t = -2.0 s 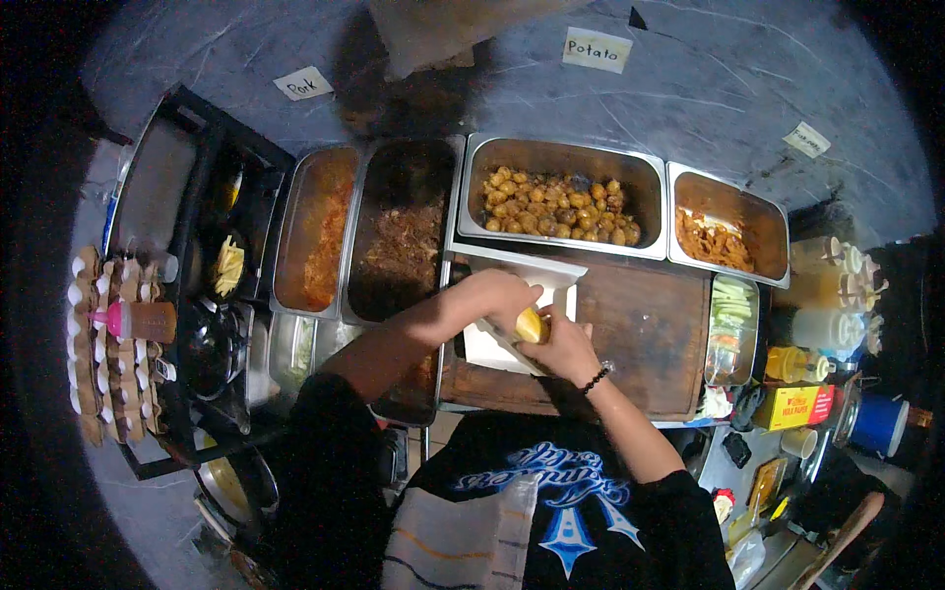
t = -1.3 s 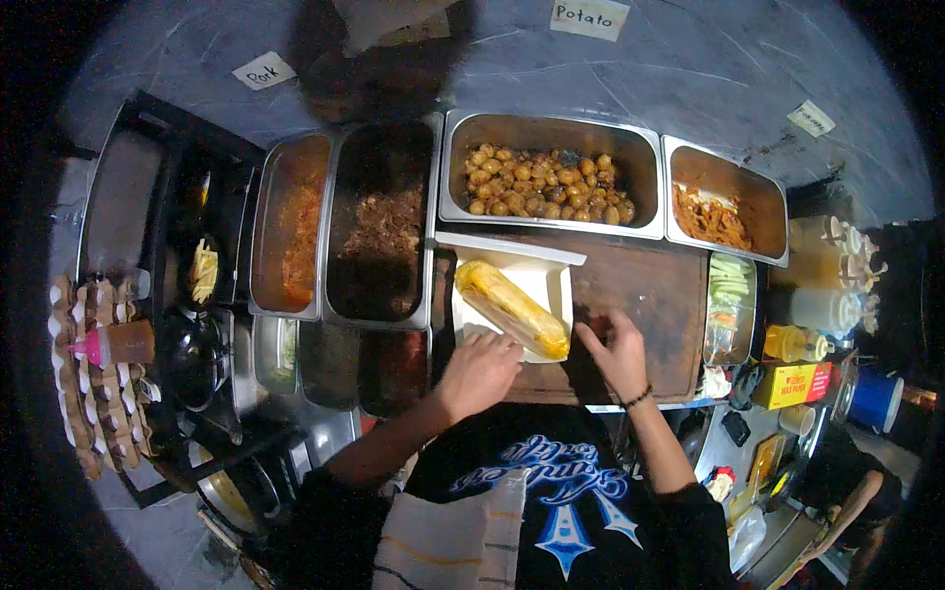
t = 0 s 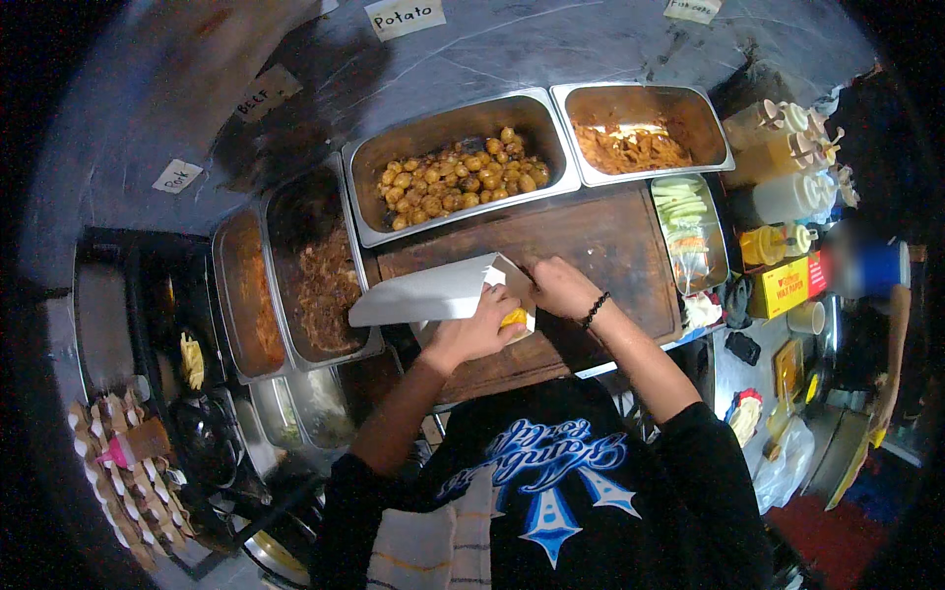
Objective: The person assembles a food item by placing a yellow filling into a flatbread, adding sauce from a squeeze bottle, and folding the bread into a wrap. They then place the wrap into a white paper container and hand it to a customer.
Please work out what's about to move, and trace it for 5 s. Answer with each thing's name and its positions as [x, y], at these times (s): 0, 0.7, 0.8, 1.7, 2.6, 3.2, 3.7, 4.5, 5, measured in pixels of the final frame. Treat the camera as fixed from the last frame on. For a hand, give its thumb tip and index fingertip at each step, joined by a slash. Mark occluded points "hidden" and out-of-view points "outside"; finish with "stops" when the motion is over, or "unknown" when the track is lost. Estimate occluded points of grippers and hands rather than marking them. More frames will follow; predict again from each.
yellow wrap in wax paper: [499, 319] [447, 304] [472, 311] [493, 294] [491, 296] [490, 298] [526, 295] [506, 300] [514, 303]
white paper takeout box: [455, 304] [458, 297] [465, 300] [507, 290] [503, 292] [502, 299] [500, 286] [501, 288] [502, 296]
left hand: [520, 328]/[513, 307] [520, 307]/[512, 300] [531, 303]/[522, 298] [467, 323]/[441, 310] [458, 311]/[440, 300] [463, 312]/[447, 288] [462, 313]/[449, 287] [541, 320]/[545, 281] [543, 318]/[552, 283]
right hand: [529, 293]/[526, 274] [522, 295]/[529, 295] [528, 294]/[535, 294] [483, 309]/[473, 274] [472, 312]/[466, 300] [474, 301]/[473, 280] [467, 309]/[462, 290] [580, 311]/[578, 291] [567, 317]/[574, 297]

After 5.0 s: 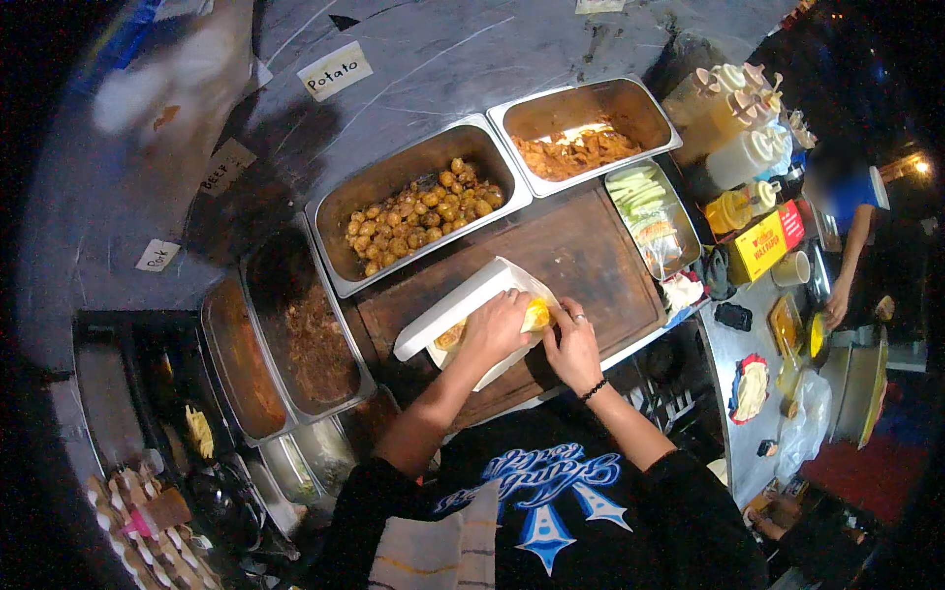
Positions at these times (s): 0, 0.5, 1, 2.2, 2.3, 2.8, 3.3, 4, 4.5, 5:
yellow wrap in wax paper: [495, 324] [487, 324] [482, 323] [500, 321] [500, 318] [481, 307] [498, 327] stops
small clear cup of brown sauce: [789, 406] [789, 406] [789, 406] [789, 406] [789, 406] [789, 406] [788, 407] [782, 405] [755, 337] [763, 328]
left hand: [528, 333]/[529, 298] [540, 330]/[540, 300] [538, 328]/[536, 300] [491, 343]/[486, 299] [486, 343]/[484, 299] [479, 332]/[485, 279] [653, 364]/[652, 332] [693, 378]/[703, 349] [691, 375]/[702, 347] [682, 379]/[693, 349]
right hand: [550, 328]/[553, 307] [549, 324]/[549, 318] [550, 310]/[551, 304] [586, 334]/[590, 321] [601, 341]/[606, 327] [640, 369]/[644, 351] [768, 415]/[785, 403] [770, 417]/[785, 400] [748, 341]/[755, 326] [725, 387]/[741, 367]

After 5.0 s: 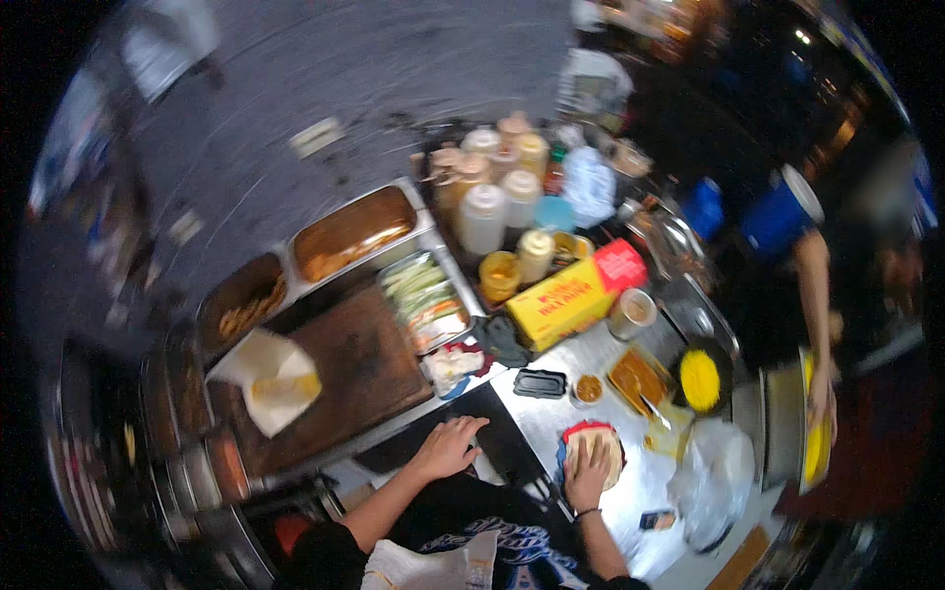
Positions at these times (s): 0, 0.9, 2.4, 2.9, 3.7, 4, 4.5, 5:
cream cloth pad with red and blue trim: [592, 454] [483, 384] [367, 361] [367, 361] [367, 361] [395, 359] stops
left hand: [478, 451]/[485, 420] [287, 414]/[294, 404] [295, 402]/[289, 396] [300, 411]/[295, 396] [282, 438]/[264, 410] [298, 410]/[291, 373] [300, 407]/[306, 363] [338, 388]/[321, 361]
right hand: [569, 461]/[587, 438] [498, 403]/[497, 377] [281, 374]/[289, 372] [276, 402]/[270, 395] [291, 395]/[287, 384] [400, 385]/[397, 361] [412, 409]/[414, 388] [560, 461]/[565, 449]

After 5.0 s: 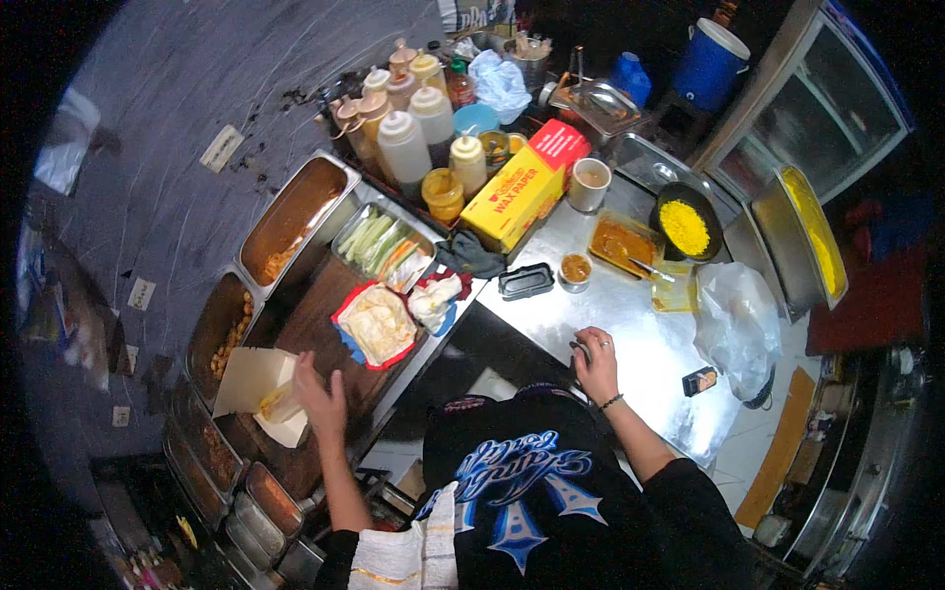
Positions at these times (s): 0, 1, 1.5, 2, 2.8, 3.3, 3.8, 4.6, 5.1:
cream cloth pad with red and blue trim: [375, 324] [381, 340] [342, 288] [339, 298] stops
clear plastic cup lid: hidden hidden hidden hidden hidden hidden hidden [595, 338] [573, 271]
left hand: [336, 372]/[309, 353] [408, 345]/[407, 339] [359, 311]/[355, 301] [520, 349]/[523, 336] [495, 390]/[490, 381] [512, 371]/[511, 357] [524, 372]/[526, 358] [602, 339]/[594, 304] [581, 295]/[573, 255]
right hand: [579, 351]/[578, 337] [582, 356]/[580, 345] [566, 333]/[564, 319] [625, 371]/[629, 358] [658, 261]/[661, 250] [704, 253]/[705, 244] [661, 207]/[644, 203] [593, 349]/[602, 338] [594, 365]/[604, 343]

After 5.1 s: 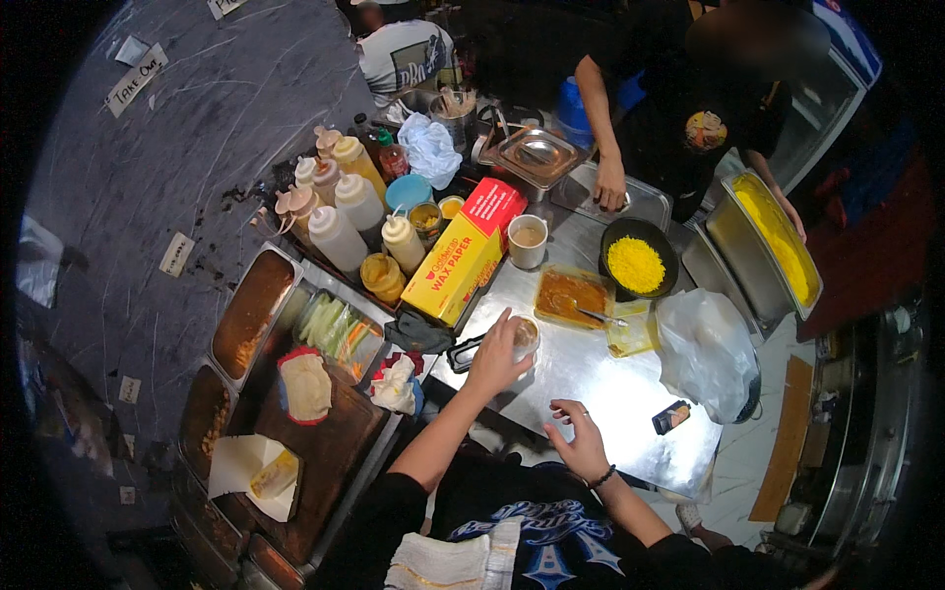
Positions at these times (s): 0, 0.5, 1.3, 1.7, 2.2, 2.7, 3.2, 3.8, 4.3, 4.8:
white paper takeout box: [257, 473] [257, 473] [257, 473] [257, 473] [257, 473] [257, 473] [264, 475] [281, 468] stops
small clear cup of brown sauce: [521, 336] [543, 353] [540, 378] [546, 379] [547, 372] [554, 356] [277, 446] [265, 454] [327, 435] [311, 444]
clear plastic cup lid: [520, 335] [544, 348] [544, 375] [550, 377] [545, 370] [548, 357] [269, 449] [259, 456] [323, 435] [309, 444]
left hand: [531, 357]/[518, 319] [549, 376]/[548, 340] [538, 383]/[537, 357] [535, 383]/[537, 360] [555, 373]/[548, 374] [431, 446]/[423, 436] [289, 497]/[282, 489] [288, 480]/[277, 468] [312, 471]/[297, 449] [318, 457]/[305, 439]
right hand: [547, 428]/[555, 405] [557, 432]/[567, 410] [554, 392]/[559, 365] [555, 392]/[558, 366] [548, 386]/[555, 355] [544, 369]/[546, 339] [285, 455]/[276, 421] [276, 461]/[273, 437] [336, 443]/[335, 415] [316, 430]/[315, 420]

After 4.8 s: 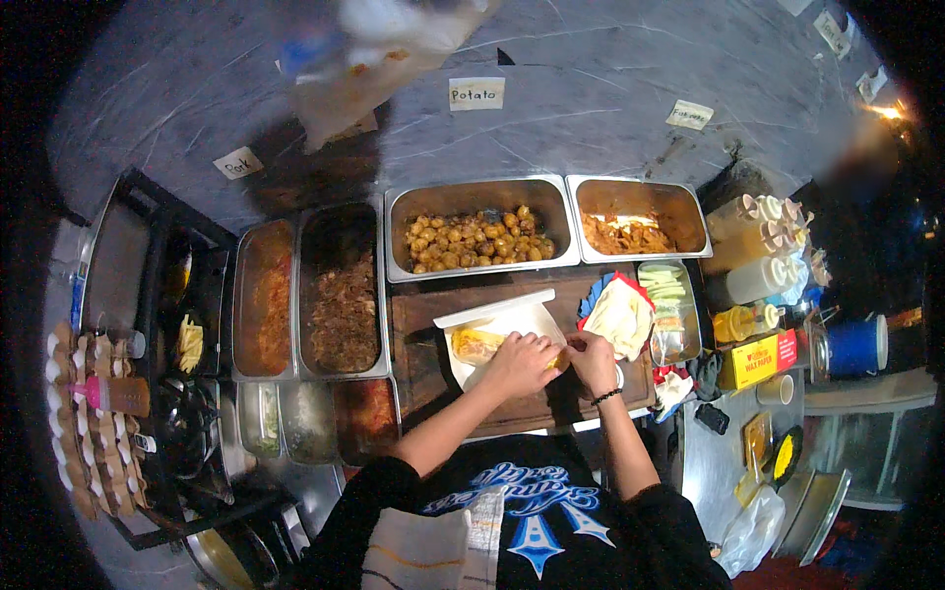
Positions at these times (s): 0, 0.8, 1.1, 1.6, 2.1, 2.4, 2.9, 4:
left hand: [554, 373]/[555, 346] [551, 366]/[554, 351] [548, 369]/[550, 344] [532, 379]/[525, 342] [521, 376]/[524, 336] [514, 377]/[521, 337] [607, 341]/[605, 316] [672, 405]/[676, 393]
right hand: [567, 347]/[570, 336] [568, 350]/[570, 341] [562, 363]/[564, 343] [548, 382]/[554, 355] [561, 390]/[565, 364] [577, 412]/[584, 390] [682, 422]/[692, 406] [831, 421]/[843, 423]

